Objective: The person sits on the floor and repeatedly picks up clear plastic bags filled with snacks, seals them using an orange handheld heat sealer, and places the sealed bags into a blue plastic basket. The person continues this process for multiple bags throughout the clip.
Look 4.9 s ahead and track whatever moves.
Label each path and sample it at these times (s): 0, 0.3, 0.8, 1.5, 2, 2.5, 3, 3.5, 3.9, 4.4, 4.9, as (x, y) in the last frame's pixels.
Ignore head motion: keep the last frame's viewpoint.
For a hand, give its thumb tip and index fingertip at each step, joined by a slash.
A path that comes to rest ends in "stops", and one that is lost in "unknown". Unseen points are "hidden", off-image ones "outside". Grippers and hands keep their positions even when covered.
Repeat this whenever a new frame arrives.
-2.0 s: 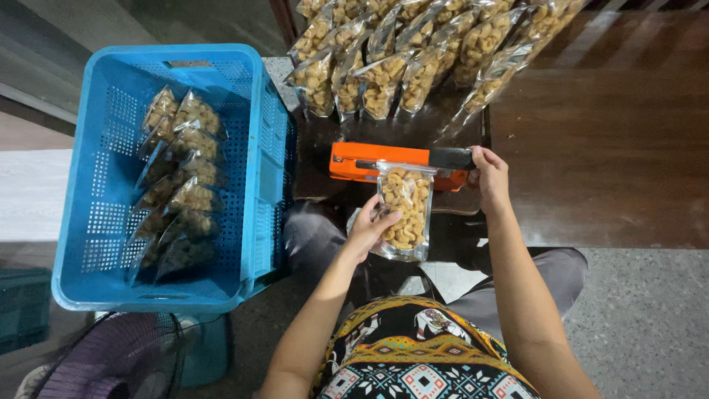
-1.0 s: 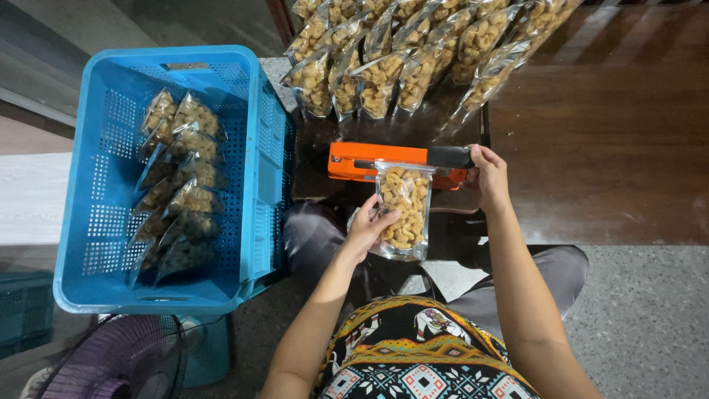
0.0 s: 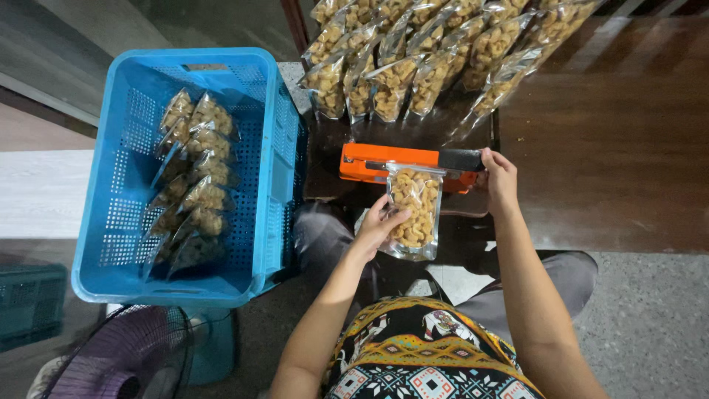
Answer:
clear snack bag: (413, 211) (413, 211) (351, 208) (237, 126) (234, 114) (227, 110) stops
clear snack bag: (497, 91) (497, 91) (497, 91) (497, 91) (497, 91) (497, 91) (511, 77) (509, 94) (504, 124) (420, 217) (416, 210)
left hand: (409, 213)/(400, 197) (404, 213)/(403, 197) (342, 243)/(324, 201) (248, 138)/(224, 142) (236, 122)/(233, 113) (278, 120)/(276, 115) (496, 91)/(497, 76) (525, 60)/(525, 56) (477, 74)/(476, 62) (421, 228)/(407, 196) (415, 214)/(401, 189)
right hand: (486, 149)/(475, 153) (493, 139)/(484, 144) (380, 211)/(375, 200) (242, 119)/(239, 120) (238, 133)/(232, 130) (522, 120)/(526, 111) (479, 173)/(478, 166) (486, 172)/(487, 163) (529, 178)/(566, 131) (444, 231)/(438, 231) (484, 137)/(483, 143)

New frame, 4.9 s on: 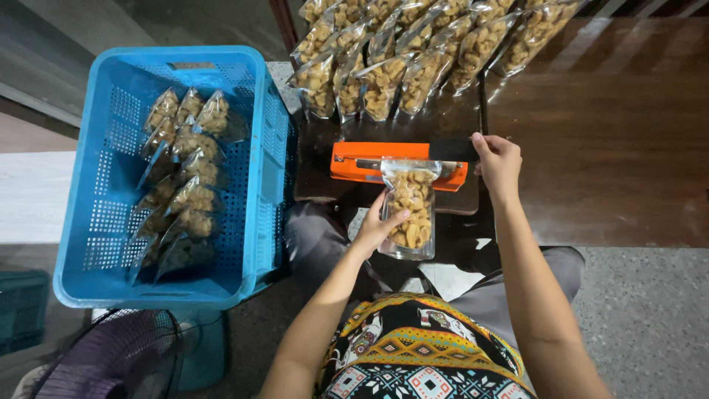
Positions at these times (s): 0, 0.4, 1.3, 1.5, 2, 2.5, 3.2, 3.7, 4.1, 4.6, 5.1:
clear snack bag: (409, 208) (407, 209) (406, 209) (405, 209) (405, 209) (405, 207) (405, 208) (398, 231) (306, 167) (229, 148) (216, 139)
left hand: (408, 213)/(393, 187) (405, 212)/(393, 188) (407, 213)/(389, 188) (407, 213)/(390, 188) (406, 214)/(389, 188) (406, 213)/(390, 188) (403, 215)/(390, 190) (396, 250)/(375, 206) (297, 207)/(265, 171) (234, 156)/(217, 158) (217, 141)/(217, 134)
right hand: (475, 134)/(474, 140) (474, 142)/(471, 149) (475, 141)/(467, 150) (475, 142)/(467, 151) (474, 142)/(467, 150) (474, 142)/(465, 149) (484, 128)/(469, 134) (423, 234)/(409, 233) (317, 192)/(314, 170) (238, 148)/(232, 134) (216, 147)/(209, 147)

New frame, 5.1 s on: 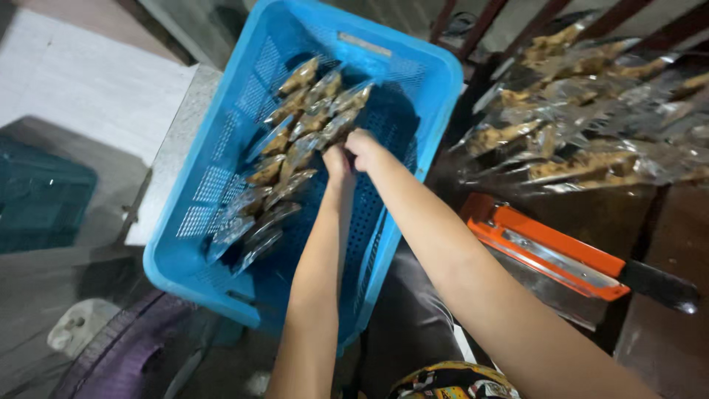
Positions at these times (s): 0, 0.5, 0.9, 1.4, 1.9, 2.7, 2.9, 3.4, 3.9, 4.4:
orange heat sealer: (551, 250) (551, 250) (551, 250) (551, 250) (551, 250) (554, 242) (584, 260) (568, 254) (554, 244) (551, 243)
clear snack bag: (609, 173) (609, 173) (621, 173) outside (570, 300) (538, 305) (534, 311) (525, 286) (522, 282) (519, 284)
left hand: (340, 132)/(341, 123) (389, 153)/(396, 149) (495, 190)/(500, 168) (704, 331)/outside (649, 379)/(637, 332) (559, 330)/(552, 314) (556, 327)/(555, 319) (543, 292)/(548, 290) (539, 287)/(538, 285) (537, 287)/(537, 283)
right hand: (335, 137)/(327, 133) (642, 203)/(626, 169) (678, 187)/(676, 178) outside (648, 283)/(636, 282) (615, 277)/(617, 266) (670, 278)/(667, 266) (668, 266)/(658, 260) (651, 262)/(637, 256) (650, 263)/(636, 257)

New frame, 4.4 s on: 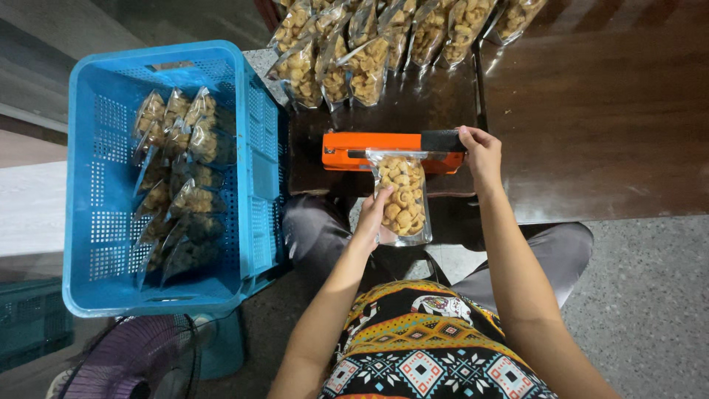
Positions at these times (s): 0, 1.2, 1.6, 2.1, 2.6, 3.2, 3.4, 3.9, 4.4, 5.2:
clear snack bag: (401, 197) (400, 196) (400, 195) (401, 196) (401, 198) (257, 191) (190, 177) (217, 169) (223, 180) (202, 180)
left hand: (389, 189)/(399, 187) (389, 187)/(399, 187) (389, 186)/(399, 187) (388, 186)/(399, 187) (386, 192)/(403, 192) (264, 215)/(245, 196) (201, 201)/(166, 188) (239, 169)/(223, 184) (224, 179)/(228, 177) (241, 114)/(244, 102)
right hand: (463, 127)/(456, 129) (461, 126)/(455, 129) (461, 125)/(454, 128) (460, 126)/(454, 128) (465, 128)/(472, 117) (290, 218)/(289, 184) (226, 194)/(217, 162) (225, 180)/(228, 162) (248, 185)/(248, 182) (365, 59)/(353, 42)

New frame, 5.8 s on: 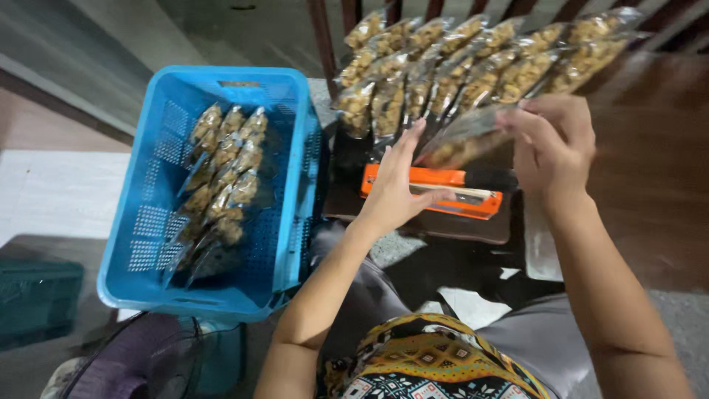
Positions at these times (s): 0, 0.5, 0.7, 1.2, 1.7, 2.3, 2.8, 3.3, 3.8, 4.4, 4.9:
clear snack bag: (471, 135) (445, 246) (437, 235) (433, 233) (432, 235) (434, 235) (435, 235) (435, 235) (437, 235) (438, 242) (403, 227)
left hand: (450, 196)/(418, 126) (447, 251)/(438, 240) (441, 236)/(435, 229) (437, 229)/(432, 225) (437, 232)/(428, 227) (437, 231)/(430, 225) (437, 232)/(428, 226) (437, 231)/(429, 225) (437, 229)/(429, 225) (435, 243)/(428, 235) (396, 245)/(391, 225)
right hand: (514, 120)/(507, 117) (529, 165)/(532, 161) (514, 169)/(521, 166) (507, 176)/(511, 175) (506, 181)/(501, 182) (509, 180)/(501, 182) (510, 179)/(502, 180) (511, 179)/(501, 180) (512, 178)/(504, 178) (480, 223)/(484, 214) (435, 230)/(425, 222)

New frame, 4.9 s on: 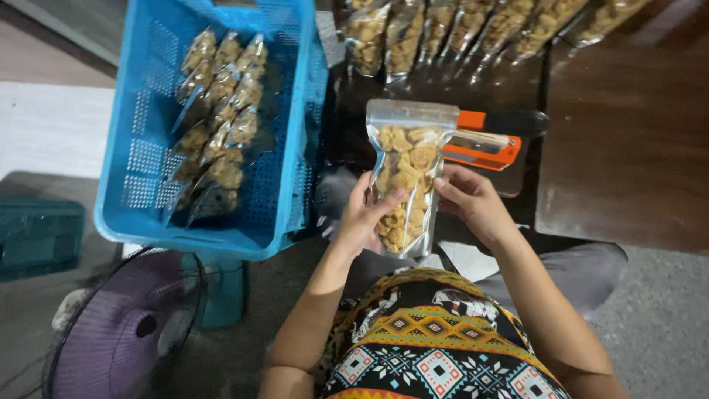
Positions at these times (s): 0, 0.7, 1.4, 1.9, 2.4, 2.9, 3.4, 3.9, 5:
orange heat sealer: (471, 141) (471, 141) (471, 141) (471, 141) (471, 141) (471, 141) (471, 141) (447, 139) (439, 140)
clear snack bag: (407, 177) (231, 135) (244, 160) (232, 163) stops
clear snack bag: (403, 42) (403, 42) hidden hidden (394, 48) (407, 61) (451, 203) (444, 187) (441, 189)
left hand: (399, 196)/(394, 177) (237, 165)/(217, 153) (235, 170)/(235, 162) (245, 166)/(251, 160) (276, 145)/(276, 130) (398, 143)/(354, 82) (458, 201)/(442, 182) (451, 176)/(441, 173) (448, 177)/(437, 176)
right hand: (441, 182)/(430, 174) (273, 152)/(266, 124) (257, 163)/(250, 152) (262, 180)/(263, 176) (426, 27)/(406, 15) (459, 32)/(443, 30) (568, 121)/(581, 107) (538, 121)/(542, 126) (525, 133)/(527, 138)

